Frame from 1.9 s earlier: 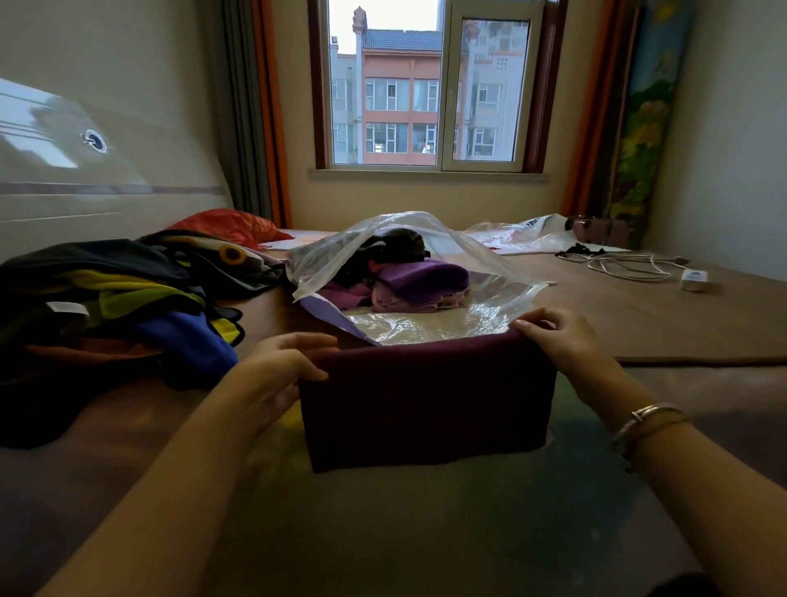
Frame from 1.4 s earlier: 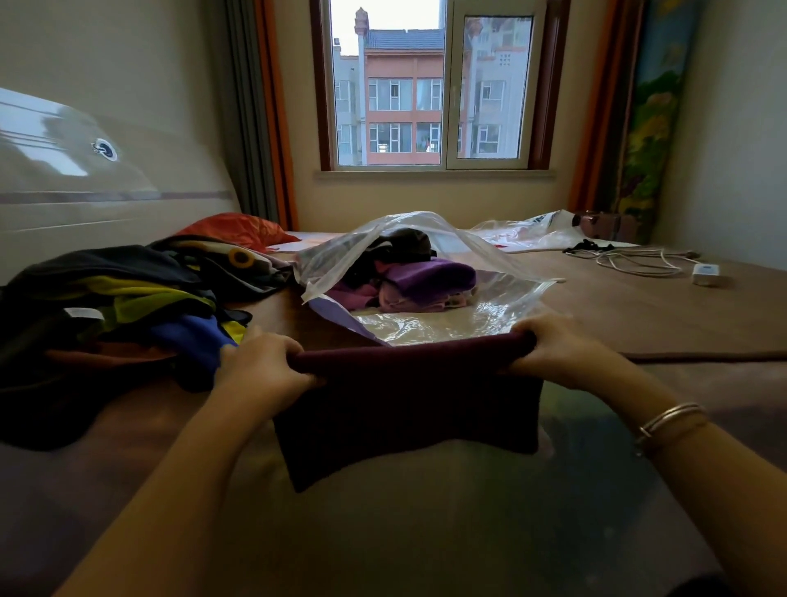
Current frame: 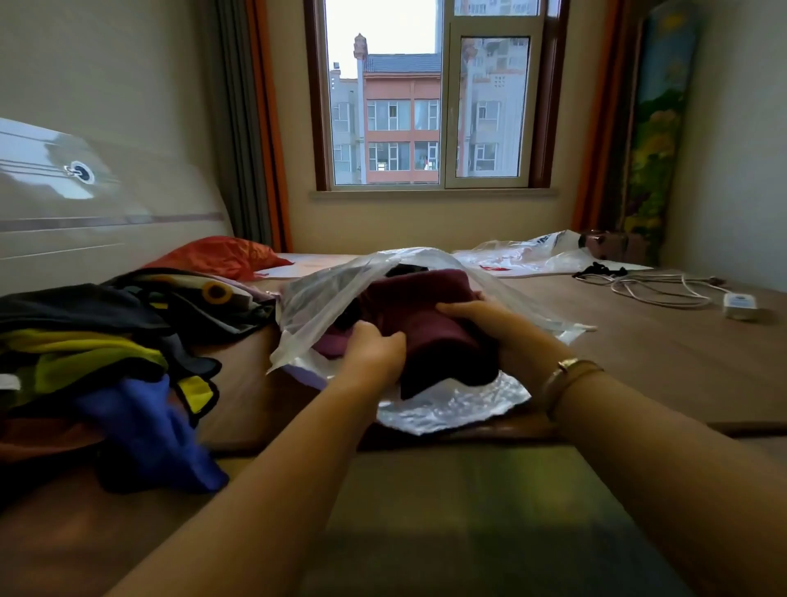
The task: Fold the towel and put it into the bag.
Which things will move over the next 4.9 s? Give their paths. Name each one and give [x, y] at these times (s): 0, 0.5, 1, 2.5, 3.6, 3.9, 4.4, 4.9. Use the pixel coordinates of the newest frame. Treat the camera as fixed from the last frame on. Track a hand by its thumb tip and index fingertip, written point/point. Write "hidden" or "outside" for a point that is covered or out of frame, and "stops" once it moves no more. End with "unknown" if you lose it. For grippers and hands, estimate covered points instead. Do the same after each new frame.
maroon towel: [424, 326] [425, 307] [417, 291] stops
yellow and gray towel: [74, 322] [74, 322] [74, 322] [74, 322] [33, 325] [23, 322] [129, 307] [355, 498]
left hand: [400, 330]/[377, 324] [408, 332]/[399, 298] [402, 332]/[390, 297] [171, 490]/[181, 459] [2, 442]/[28, 413] outside/[5, 409] [83, 343]/outside [219, 419]/[242, 420]
right hand: [433, 307]/[446, 301] [444, 272]/[458, 253] [431, 293]/[419, 267] [248, 439]/[239, 445] [81, 335]/[92, 310] [48, 320]/[52, 309] [152, 264]/[148, 267] [379, 350]/[377, 363]

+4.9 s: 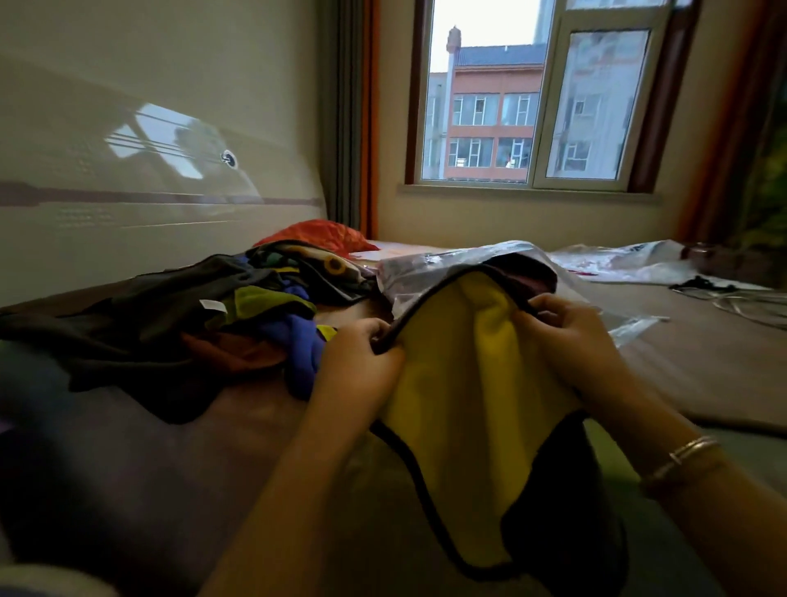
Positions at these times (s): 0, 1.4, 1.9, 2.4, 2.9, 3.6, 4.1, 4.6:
yellow and gray towel: [480, 412] [462, 485] [472, 493] [467, 476] [438, 437] [494, 424] [469, 397] [474, 391]
left hand: [395, 339]/[410, 342] [447, 358]/[451, 354] [455, 350]/[463, 363] [469, 367]/[469, 334] [420, 336]/[426, 320] [436, 331]/[403, 338] [416, 374]/[423, 332] [432, 335]/[420, 321]
right hand: [508, 309]/[507, 317] [453, 387]/[443, 380] [449, 375]/[452, 372] [479, 356]/[493, 347] [516, 376]/[533, 361] [525, 338]/[517, 352] [539, 339]/[538, 340] [536, 385]/[538, 331]

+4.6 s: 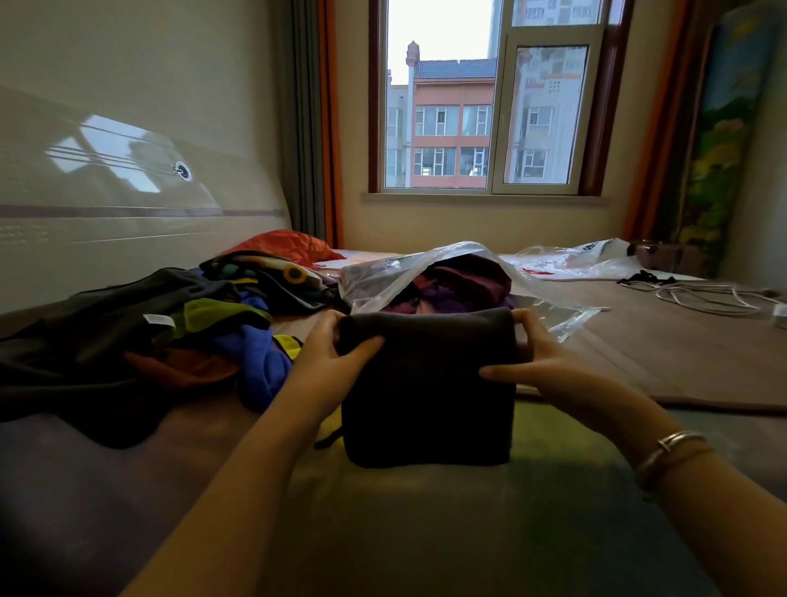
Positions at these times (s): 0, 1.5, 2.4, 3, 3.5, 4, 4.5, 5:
yellow and gray towel: [428, 388] [394, 287] [389, 274] [380, 286] stops
yellow and gray towel: [129, 302] [129, 302] [129, 302] [129, 302] [129, 302] [129, 302] [139, 310] [170, 287]
clear plastic storage bag: [461, 283] [421, 272] [376, 263] [427, 286] [439, 296] stops
left hand: [379, 334]/[368, 321] [366, 253]/[366, 256] [338, 235]/[341, 258] [335, 290]/[325, 273] [271, 388]/[272, 364] [153, 367]/[163, 344] [78, 371]/[79, 348] [167, 324]/[78, 300]
right hand: [479, 375]/[482, 324] [367, 307]/[362, 286] [350, 301]/[353, 286] [376, 311]/[369, 317] [313, 377]/[308, 387] [232, 328]/[217, 319] [120, 342]/[125, 331] [222, 248]/[206, 248]

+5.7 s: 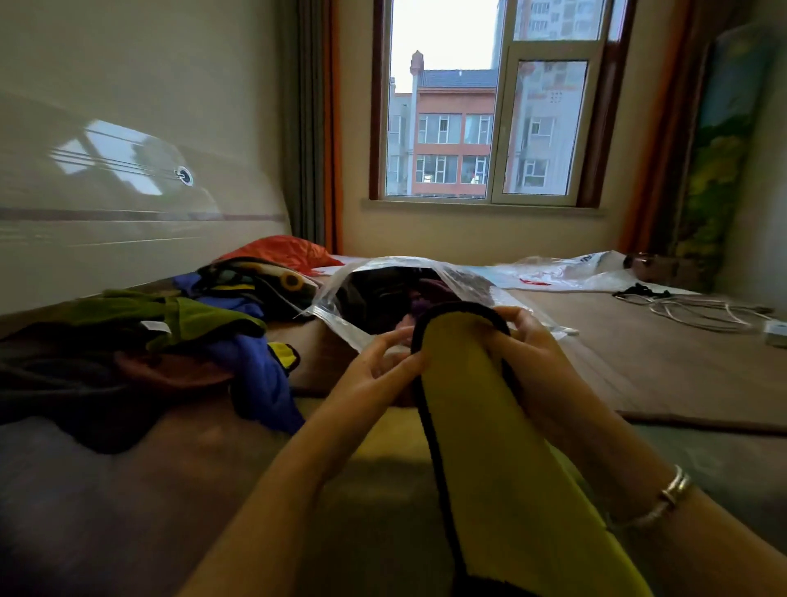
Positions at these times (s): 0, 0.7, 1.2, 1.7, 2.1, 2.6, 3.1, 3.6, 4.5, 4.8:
yellow and gray towel: [498, 455] [419, 478] [396, 472] [383, 474] [389, 482] [414, 466] [385, 456] [383, 451] [453, 433] [433, 454]
left hand: [437, 353]/[425, 332] [422, 350]/[432, 349] [289, 332]/[294, 342] [349, 356]/[345, 361] [372, 361]/[386, 357] [388, 342]/[412, 337] [362, 333]/[376, 326] [332, 331]/[342, 336] [379, 381]/[374, 353] [372, 437]/[379, 379]
right hand: [469, 323]/[473, 313] [459, 420]/[445, 403] [480, 419]/[495, 433] [411, 378]/[390, 368] [384, 385]/[386, 382] [411, 340]/[409, 353] [472, 375]/[470, 360] [462, 368]/[470, 357] [495, 347]/[479, 347] [490, 373]/[500, 353]

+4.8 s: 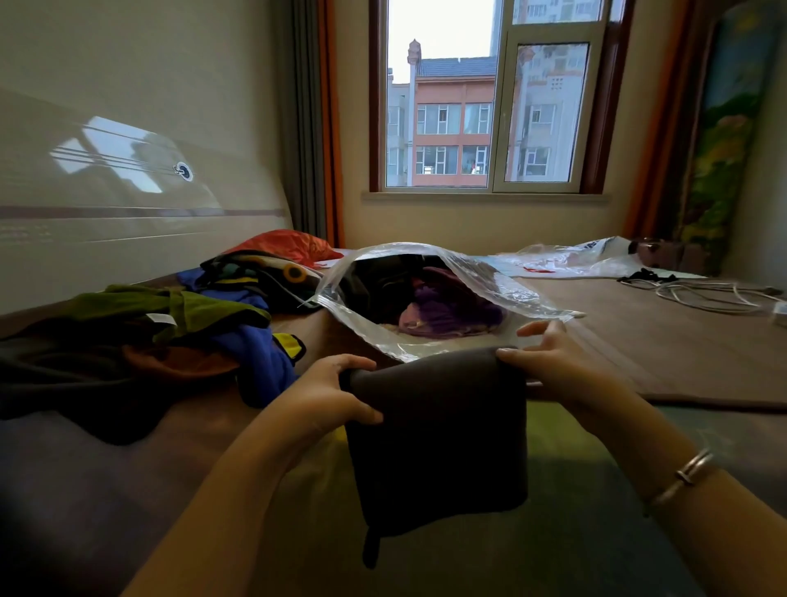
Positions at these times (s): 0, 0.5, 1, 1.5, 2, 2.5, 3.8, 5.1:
yellow and gray towel: [440, 437] [418, 433] [404, 319] [404, 291] [404, 300] [400, 296] [396, 289] [396, 289]
olive green towel: [162, 309] [162, 309] [162, 309] [162, 309] [162, 309] [162, 309] [162, 309] [339, 318]
clear plastic storage bag: [433, 299] [433, 299] [433, 299] [433, 299] [383, 294] [403, 286] [460, 303] [460, 303]
left hand: [379, 421]/[385, 364] [359, 416]/[371, 398] [380, 271]/[372, 262] [381, 302]/[352, 268] [389, 359]/[385, 340] [386, 357]/[377, 348] [193, 366]/[207, 340] [326, 260]/[298, 213]
right hand: [496, 354]/[506, 335] [469, 389]/[464, 375] [430, 296]/[421, 292] [417, 271]/[423, 273] [383, 322]/[379, 306] [391, 318]/[385, 309] [244, 338]/[233, 328] [352, 203]/[330, 187]

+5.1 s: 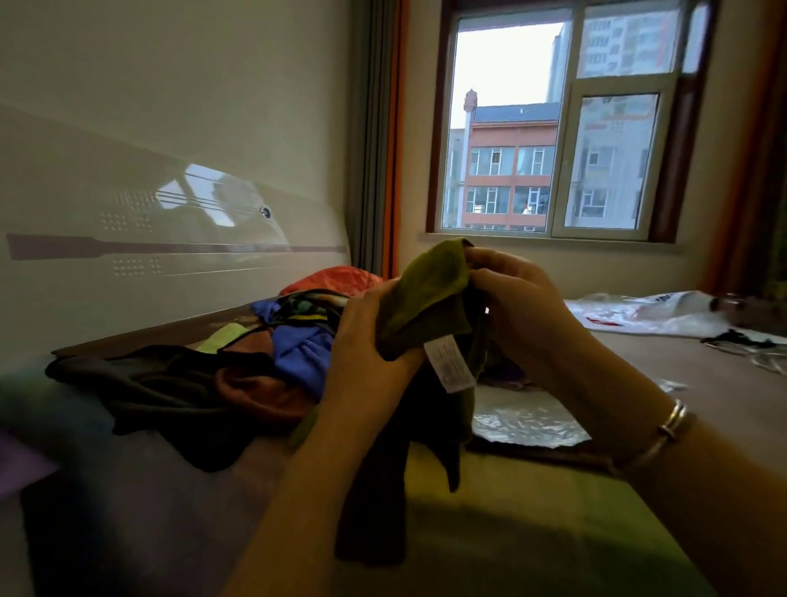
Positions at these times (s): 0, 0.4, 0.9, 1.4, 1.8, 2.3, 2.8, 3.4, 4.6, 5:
olive green towel: [418, 369] [507, 480] [494, 492] [467, 484] [474, 495] [470, 488] [493, 535] [524, 536] [524, 531] [508, 545]
left hand: [433, 325]/[410, 280] [493, 353]/[483, 346] [516, 378]/[499, 369] [503, 367]/[477, 357] [523, 384]/[500, 376] [469, 359]/[452, 354] [453, 372]/[435, 367] [430, 393]/[422, 400] [426, 452]/[416, 435] [389, 478]/[402, 448]
right hand: [459, 272]/[441, 258] [529, 378]/[519, 349] [531, 407]/[554, 404] [526, 475]/[522, 461] [521, 460]/[517, 417] [588, 442]/[588, 439] [653, 455]/[654, 448] [669, 436]/[657, 428] [667, 502]/[658, 513] [686, 537]/[665, 506]

